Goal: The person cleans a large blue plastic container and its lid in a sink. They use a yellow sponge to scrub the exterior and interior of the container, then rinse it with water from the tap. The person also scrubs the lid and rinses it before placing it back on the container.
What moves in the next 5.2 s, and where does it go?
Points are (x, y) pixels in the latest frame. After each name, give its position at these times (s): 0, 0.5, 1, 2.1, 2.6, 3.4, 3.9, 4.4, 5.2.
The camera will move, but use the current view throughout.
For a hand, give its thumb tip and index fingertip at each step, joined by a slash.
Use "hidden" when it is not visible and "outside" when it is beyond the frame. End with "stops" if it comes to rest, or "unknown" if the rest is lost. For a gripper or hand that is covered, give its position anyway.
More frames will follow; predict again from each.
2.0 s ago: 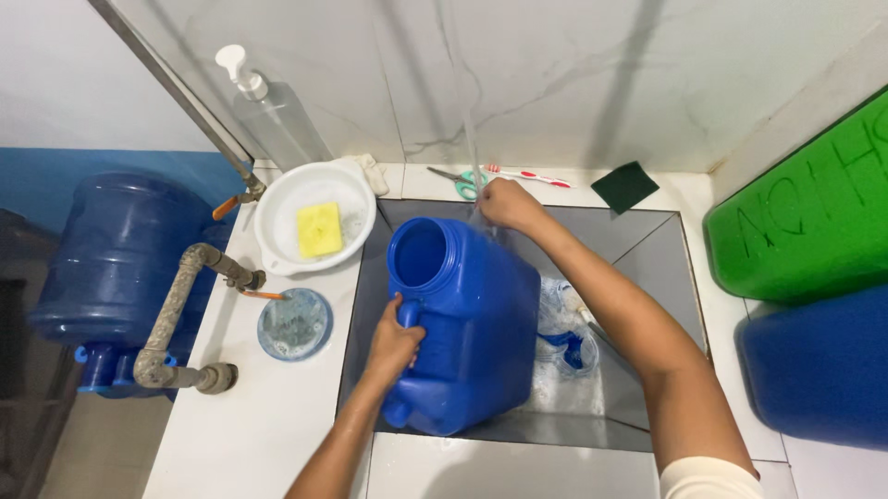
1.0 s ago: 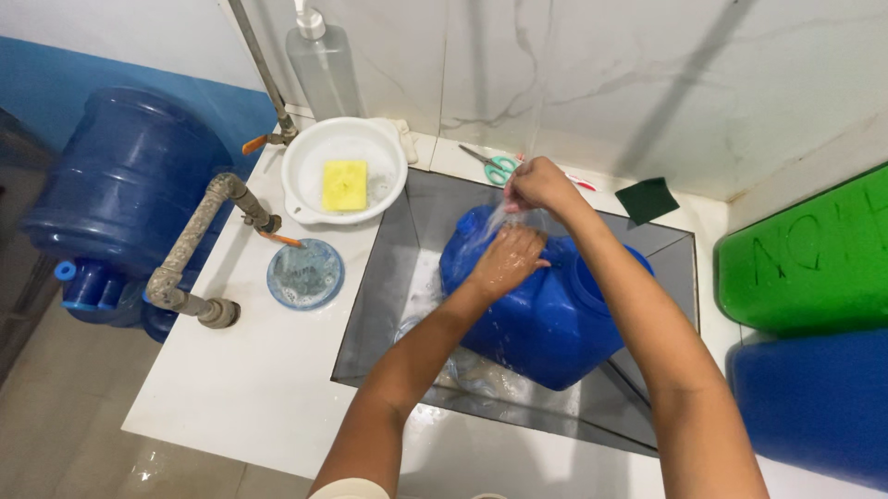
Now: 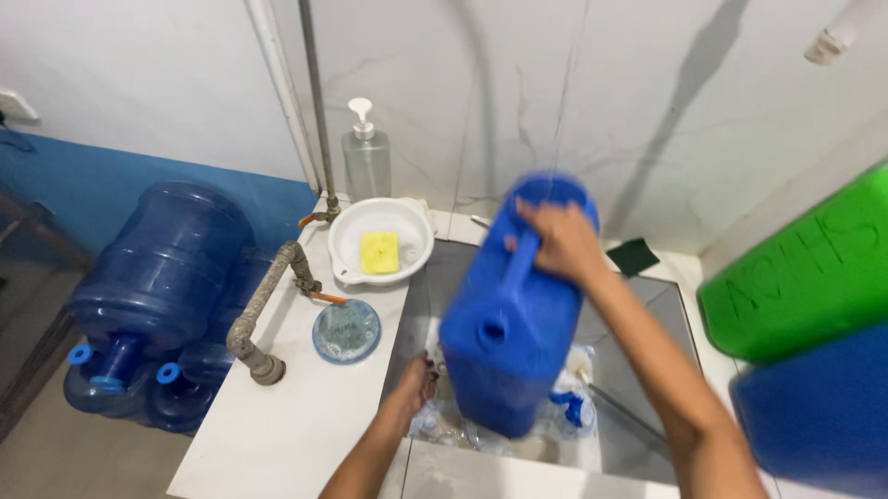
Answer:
large blue plastic jerrycan: (513, 308) (440, 265) (418, 270) (473, 298) (584, 321) (638, 305) (642, 314) (643, 313) (650, 320)
thin orange valve lever: (329, 298) (329, 298) (329, 298) (329, 298) (329, 298) (304, 265) (294, 267) (297, 269) (303, 272)
left hand: (425, 344)/(439, 353) (299, 362)/(340, 359) (280, 375)/(310, 368) (334, 381)/(360, 373) (519, 283)/(513, 242) (293, 253)/(297, 259) (290, 263)/(282, 253) (292, 266)/(282, 258) (300, 269)/(287, 259)
right hand: (510, 248)/(521, 209) (531, 132)/(543, 116) (513, 145)/(525, 133) (541, 172)/(559, 157) (597, 315)/(599, 296) (558, 324)/(559, 314) (564, 319)/(566, 312) stops

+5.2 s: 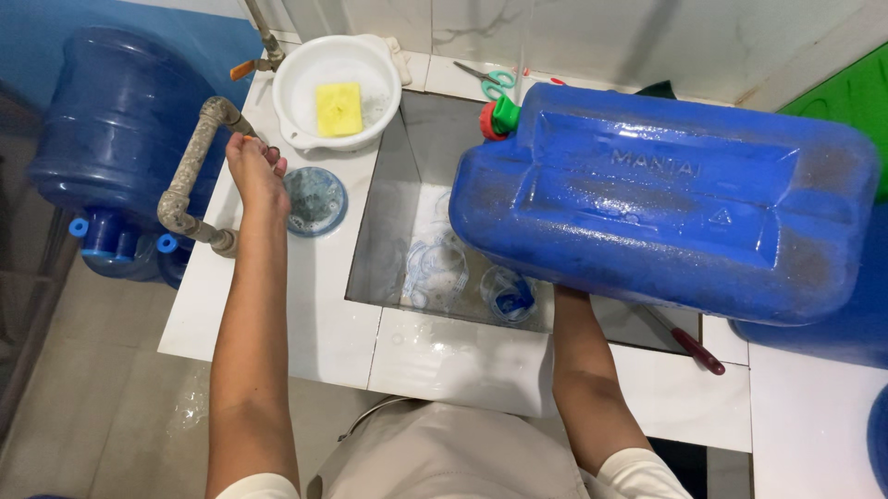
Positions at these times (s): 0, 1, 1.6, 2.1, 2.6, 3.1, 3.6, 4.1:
large blue plastic jerrycan: (663, 204) (655, 197) (657, 195) (649, 170) (628, 229) (567, 263) (569, 291) (569, 291)
large round blue lid: (314, 201) (314, 201) (314, 201) (314, 201) (314, 185) (307, 193) (377, 160) (500, 175)
thin orange valve lever: (259, 146) (255, 143) (279, 172) (277, 160) stops
left hand: (255, 142)/(241, 130) (271, 148)/(244, 132) (318, 180)/(304, 163) (365, 153)/(382, 141) (338, 202)/(296, 172) (338, 218)/(292, 171) (325, 154)/(378, 146) (482, 138)/(486, 149)
right hand: (568, 203)/(575, 197) (566, 203)/(573, 196) (563, 202)/(571, 193) (589, 192)/(591, 180) (722, 217)/(721, 203) (601, 251)/(626, 242) (625, 209)/(630, 185) (508, 90)/(502, 98)

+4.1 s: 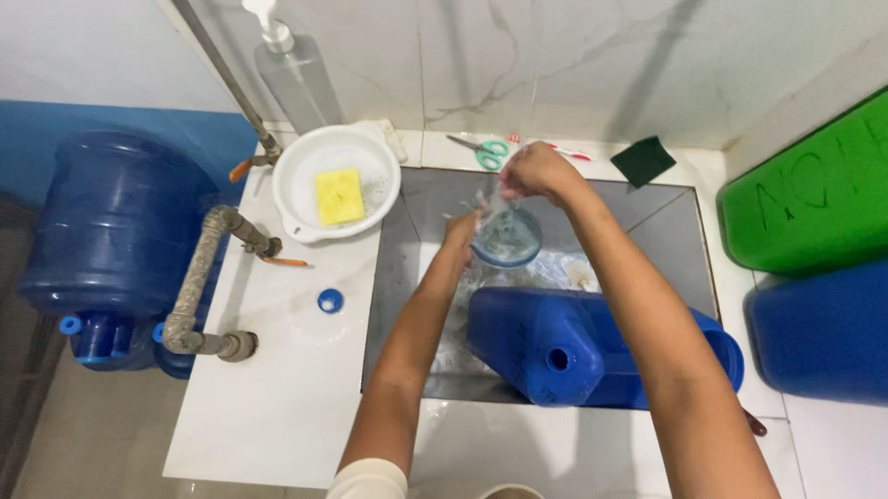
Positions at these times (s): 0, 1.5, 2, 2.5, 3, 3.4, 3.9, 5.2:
large round blue lid: (505, 236) (491, 226) (499, 199) (489, 203) (506, 201) (508, 182) (519, 180) (495, 159)
small blue screw cap: (329, 299) (329, 299) (329, 299) (329, 299) (329, 299) (329, 299) (329, 299) (328, 281)
left hand: (484, 204)/(488, 213) (497, 216)/(496, 213) (499, 232)/(504, 219) (497, 223)/(495, 210) (509, 208)/(508, 199) (482, 219)/(495, 203) (285, 173)/(240, 164) (347, 305)/(340, 292)
right hand: (510, 167)/(504, 175) (511, 161)/(504, 171) (511, 162)/(507, 172) (512, 159)/(504, 172) (511, 160)/(503, 170) (520, 224)/(510, 212) (521, 225)/(499, 209) (501, 215)/(479, 195)

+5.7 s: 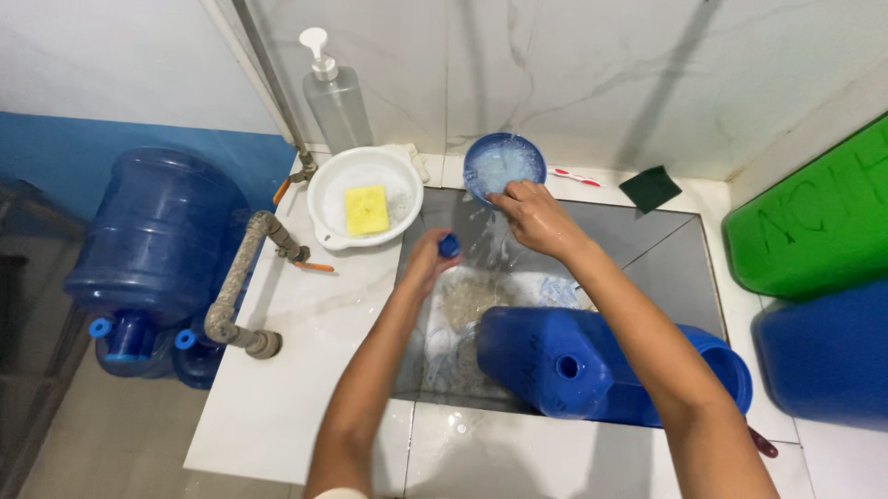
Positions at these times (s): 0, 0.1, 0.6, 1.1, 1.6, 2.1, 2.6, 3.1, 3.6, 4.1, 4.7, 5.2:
large round blue lid: (504, 169) (508, 181) (610, 214) (581, 221) (541, 234) (527, 193) (518, 173) (504, 174) (507, 172) (518, 175) (498, 181) (501, 207)
small blue screw cap: (448, 245) (482, 225) (500, 192) (507, 166) (508, 173) (497, 228) (485, 288) hidden hidden hidden (570, 367) (570, 367)
left hand: (438, 237)/(449, 236) (469, 209)/(482, 211) (503, 189)/(508, 186) (513, 166)/(514, 153) (510, 167)/(514, 164) (524, 152)/(525, 147) (495, 283)/(492, 274) (587, 371)/(553, 360) (581, 376)/(569, 354) (584, 385)/(570, 352) (480, 224)/(487, 202) (472, 189)/(487, 190)
right hand: (513, 220)/(491, 201) (516, 214)/(505, 191) (657, 216)/(635, 205) (627, 217)/(609, 211) (576, 219)/(559, 218) (512, 228)/(503, 211) (515, 216)/(495, 203) (511, 215)/(491, 205) (516, 220)/(495, 207) (525, 228)/(499, 216) (516, 226)/(499, 218) (500, 165)/(491, 175)

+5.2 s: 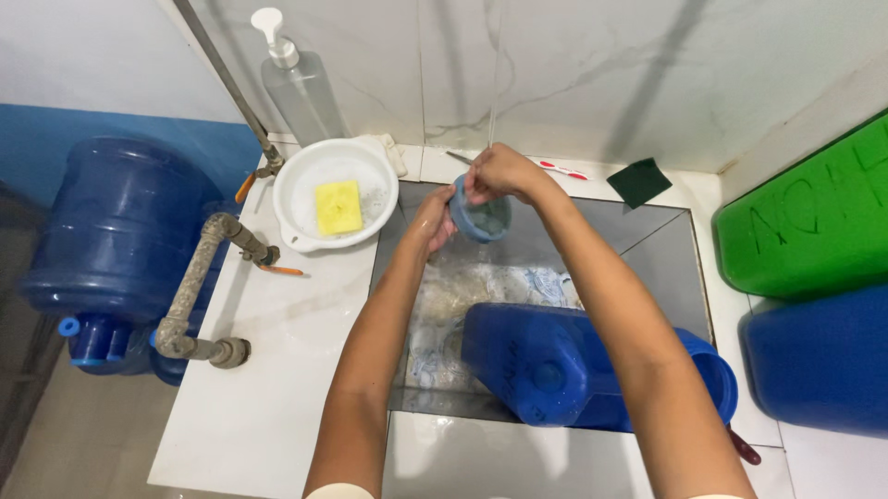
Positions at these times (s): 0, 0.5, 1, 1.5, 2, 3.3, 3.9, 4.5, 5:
large blue plastic jerrycan: (591, 367) (591, 367) (591, 367) (537, 340) (501, 331) (528, 318) (553, 317) (501, 318) (487, 297)
large round blue lid: (480, 208) (493, 208) (474, 176) (498, 178) (457, 205) (585, 280) (622, 299) (507, 238) (507, 238)
left hand: (451, 188)/(467, 189) (485, 181)/(489, 191) (525, 318)/(521, 318) (518, 333)/(520, 320) (479, 329)/(473, 311) (519, 301)/(517, 287) (542, 311)/(544, 295) (472, 306)/(460, 298) (452, 281)/(438, 269)
right hand: (478, 164)/(468, 175) (495, 166)/(489, 158) (485, 214)/(462, 200) (500, 221)/(477, 209) (447, 178)/(454, 159) (556, 305)/(565, 249) (603, 337)/(589, 285) (499, 179)/(491, 184) (483, 183)/(478, 196)

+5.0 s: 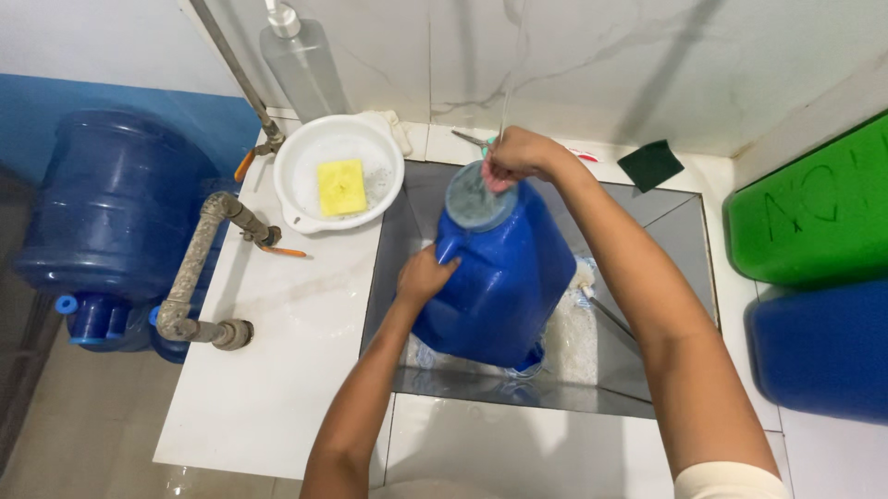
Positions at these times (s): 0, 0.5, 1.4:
large blue plastic jerrycan: (493, 277) (516, 262) (487, 285)
left hand: (457, 260)/(443, 248) (508, 223)/(503, 203) (468, 258)/(452, 265)

